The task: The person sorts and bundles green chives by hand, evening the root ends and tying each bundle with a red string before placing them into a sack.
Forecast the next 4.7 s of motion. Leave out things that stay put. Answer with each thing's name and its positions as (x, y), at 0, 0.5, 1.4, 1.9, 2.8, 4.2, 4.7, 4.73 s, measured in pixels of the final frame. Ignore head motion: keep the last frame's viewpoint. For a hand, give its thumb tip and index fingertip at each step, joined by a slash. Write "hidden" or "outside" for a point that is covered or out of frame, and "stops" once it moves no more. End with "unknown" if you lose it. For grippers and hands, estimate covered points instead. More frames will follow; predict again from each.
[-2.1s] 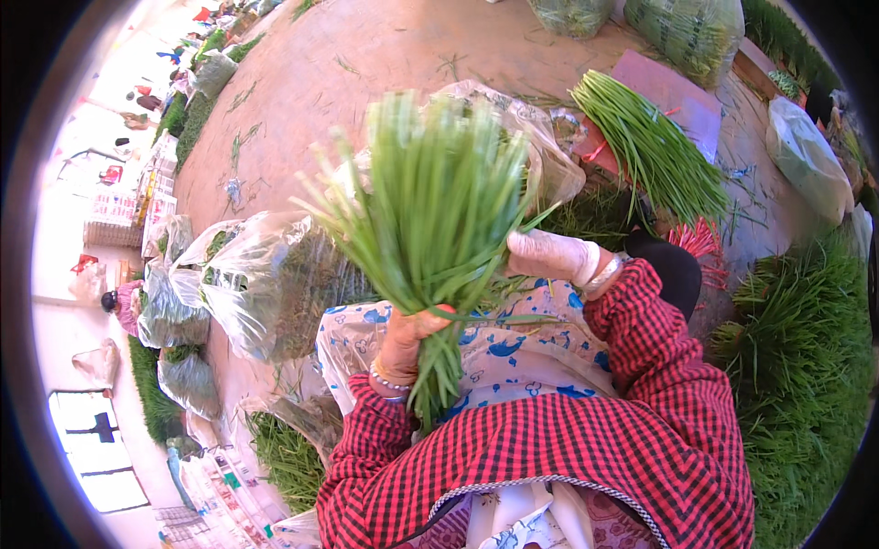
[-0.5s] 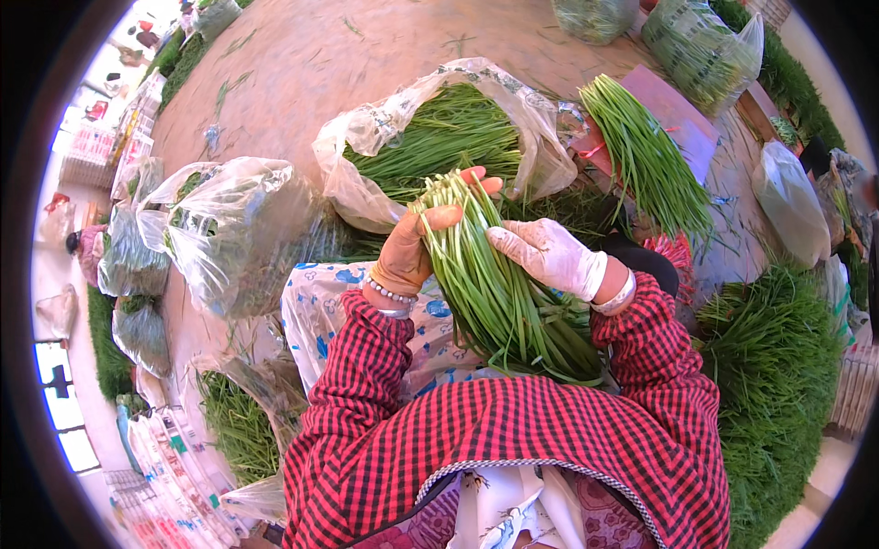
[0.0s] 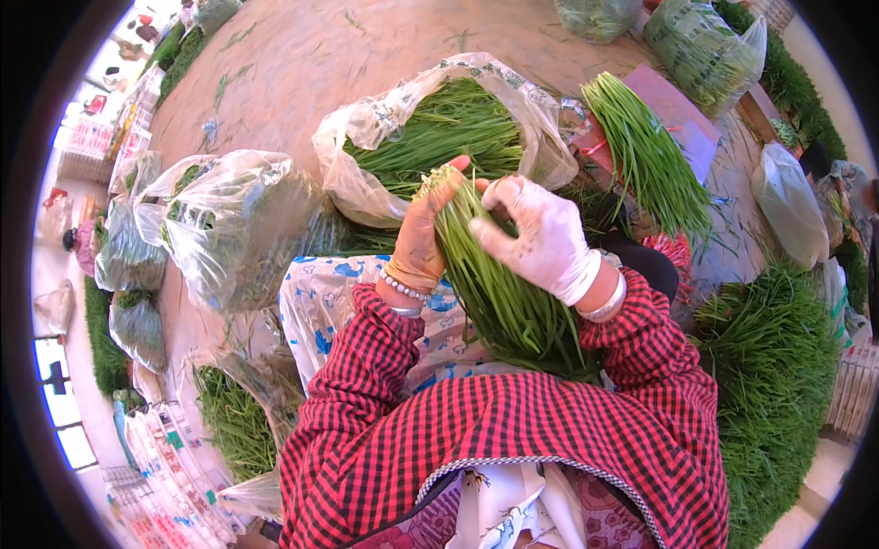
bunch of green chives: (505, 281) (503, 285) (396, 183) (385, 205) (395, 247) (462, 207) (515, 215) (519, 215)
left hand: (450, 175)/(468, 161) (463, 187)/(472, 168) (302, 106)/(302, 87) (269, 147)/(272, 112) (284, 182)/(292, 145) (450, 132)/(440, 95) (416, 124)/(462, 91) (430, 125)/(467, 94)
right hand: (483, 223)/(497, 206) (489, 221)/(496, 207) (487, 223)/(484, 208) (466, 203)/(463, 163) (473, 225)/(446, 219) (461, 251)/(478, 117) (503, 199)/(485, 158) (516, 197)/(491, 163)

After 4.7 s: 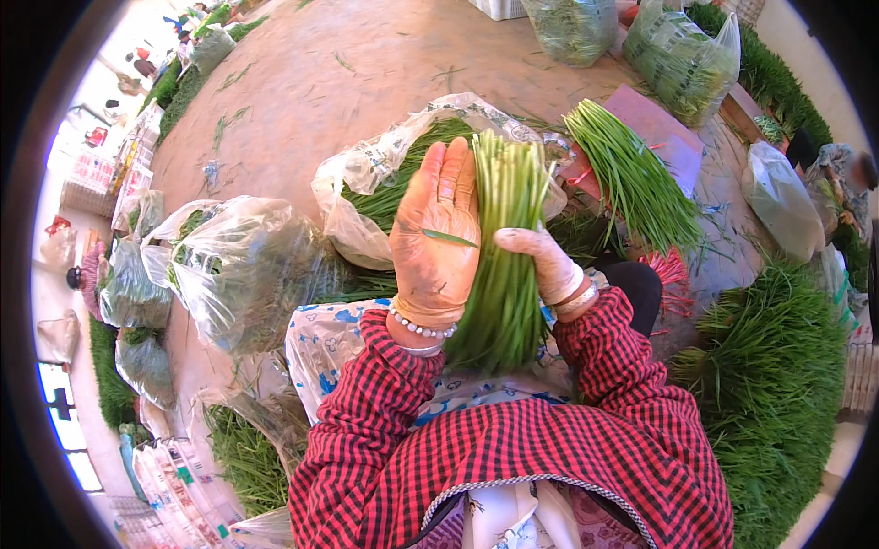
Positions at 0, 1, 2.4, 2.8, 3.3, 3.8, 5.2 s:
bunch of green chives: (504, 254) (467, 285) (720, 146) (628, 178) (635, 169) (632, 172) (621, 162)
red tying string: (581, 176) (581, 176) (581, 176) (581, 176) (661, 143) (653, 125) (592, 168)
open clear plastic sack of chives: (412, 176) (412, 176) (412, 176) (412, 176) (412, 176) (412, 176) (473, 180)
left hand: (410, 180)/(444, 144) (490, 182)/(479, 124) (540, 173)/(543, 166) (617, 152)/(624, 140) (644, 154)/(639, 127) (638, 162)/(636, 136) (502, 83)/(491, 79)
right hand: (499, 239)/(474, 206) (401, 198)/(417, 116) (692, 101)/(695, 86) (592, 144)/(617, 121) (667, 146)/(667, 151) (645, 140)/(648, 145) (620, 121)/(622, 124)

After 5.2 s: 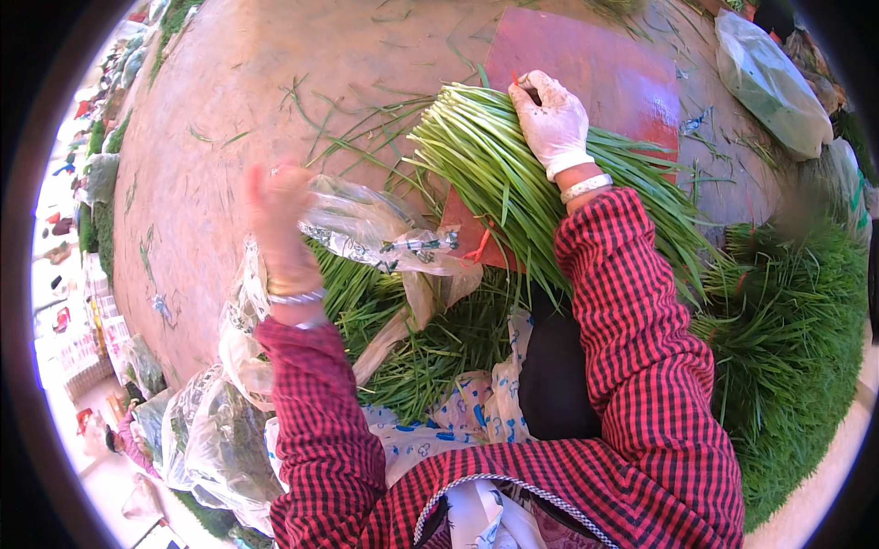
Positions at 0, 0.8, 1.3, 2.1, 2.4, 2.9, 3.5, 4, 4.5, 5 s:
bunch of green chives: (536, 178) (536, 178) (536, 178) (536, 178) (546, 176) (567, 209) (568, 208) (564, 203) (584, 189) (597, 176)
red tying string: (481, 247) (466, 223) (466, 213) (480, 194) (532, 208) (524, 198) (521, 184) (523, 175) (597, 178) (576, 176)
open clear plastic sack of chives: (350, 288) (329, 292) stops
left hand: (288, 178)/(280, 164) (449, 233)/(448, 225) (452, 215)/(467, 199) (478, 215)/(486, 207) (514, 213)/(511, 203) (514, 213)/(522, 220) (505, 198)/(517, 204) (512, 184)/(516, 193) (452, 125)/(444, 95) (519, 217)/(474, 135)
right hand: (514, 89)/(520, 89) (521, 86)/(525, 82) (518, 84)/(521, 81) (522, 85)/(523, 86) (540, 105)/(551, 110) (523, 180)/(517, 168) (520, 176)/(514, 165) (519, 171)/(513, 147) (566, 114)/(577, 112) (583, 205)/(587, 206)

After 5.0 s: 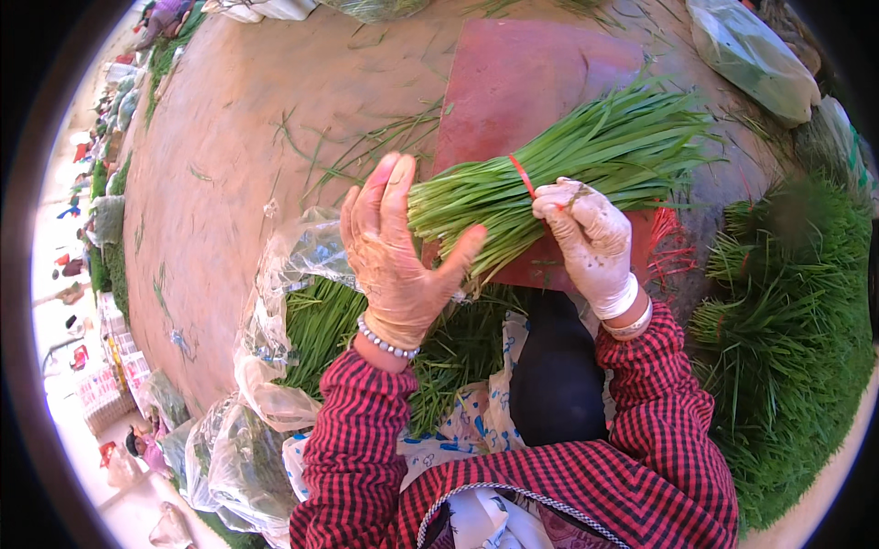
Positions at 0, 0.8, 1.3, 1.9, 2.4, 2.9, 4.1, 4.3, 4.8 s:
bunch of green chives: (556, 176) (525, 123) (650, 112) (626, 151) (558, 191) (567, 198) (567, 192) (566, 195) (506, 108)
red tying string: (526, 181) (465, 142) (529, 164) (579, 182) (529, 211) (533, 218) (535, 230) (540, 242) (457, 184)
left hand: (480, 229)/(421, 158) (496, 179)/(484, 142) (577, 249)/(523, 102) (515, 216)/(467, 138) (493, 271)/(429, 188) (470, 225)/(451, 212) (531, 257)/(512, 150) (536, 267)/(514, 190) (547, 223)/(507, 126)
right hand: (544, 208)/(549, 209) (567, 208)/(553, 198) (532, 238)/(537, 170) (522, 272)/(520, 250) (534, 252)/(526, 253) (543, 246)/(538, 265) (549, 259)/(551, 287) (527, 252)/(533, 253) (585, 265)/(586, 172)

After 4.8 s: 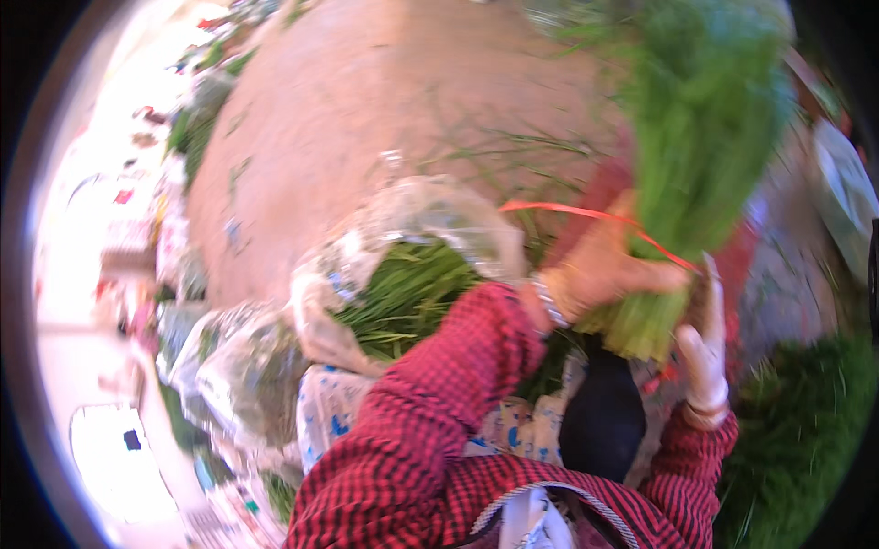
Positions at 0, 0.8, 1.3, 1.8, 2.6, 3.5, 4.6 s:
bunch of green chives: (680, 185) (747, 270) (768, 488) (745, 536) (734, 529) (734, 529) hidden
red tying string: (625, 224) (690, 403) (665, 510) outside hidden hidden hidden
red tying string: hidden hidden hidden hidden hidden (705, 337) (687, 301)
left hand: (681, 285)/(675, 198) (673, 396)/(710, 338) (675, 464)/(697, 422) (666, 531)/(711, 492) (394, 324)/(403, 304) (478, 377)/(482, 357) (681, 334)/(677, 328)
right hand: (692, 328)/(707, 260) (667, 445)/(708, 346) outside outside/(747, 545) outside (687, 336)/(686, 343) (631, 384)/(640, 374)

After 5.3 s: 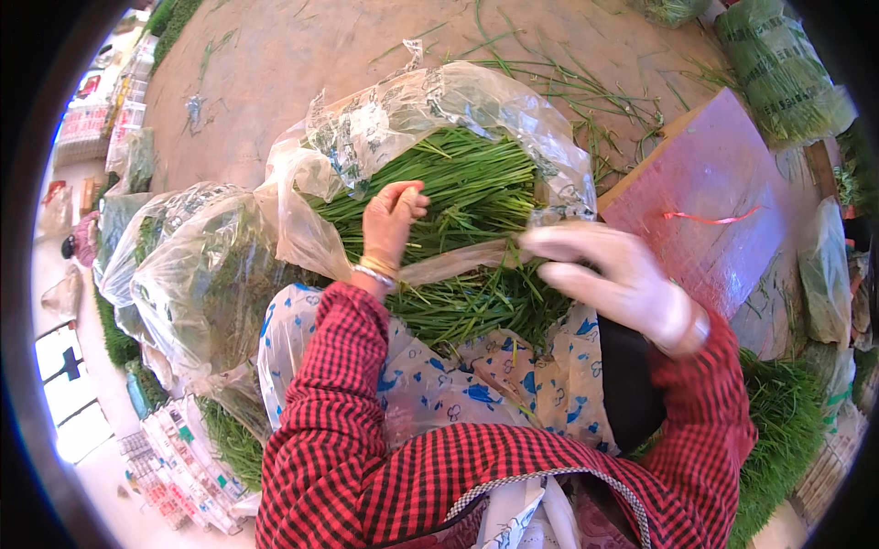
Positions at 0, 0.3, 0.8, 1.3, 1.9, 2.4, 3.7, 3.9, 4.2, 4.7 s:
open clear plastic sack of chives: (433, 178) (431, 159) (438, 190) stops
handful of loose green chives: (439, 172) (439, 172) (442, 175) (433, 177) (437, 162) (314, 234) (619, 362) (625, 350) (611, 337) (599, 338)
left hand: (419, 191)/(424, 186) (371, 75)/(366, 64) (468, 187)/(461, 123) (497, 193)/(496, 129) (452, 164)/(447, 135) (357, 187)/(312, 164) (621, 346)/(639, 352) (640, 349)/(652, 348) (637, 352)/(656, 355) (593, 351)/(632, 358)
right hand: (564, 272)/(548, 241) (541, 104)/(548, 91) (533, 168)/(521, 133) (507, 177)/(513, 161) (478, 110)/(473, 107) (262, 281)/(249, 205) (599, 339)/(639, 327) (616, 338)/(645, 330) (602, 346)/(639, 331) (629, 372)/(644, 342)

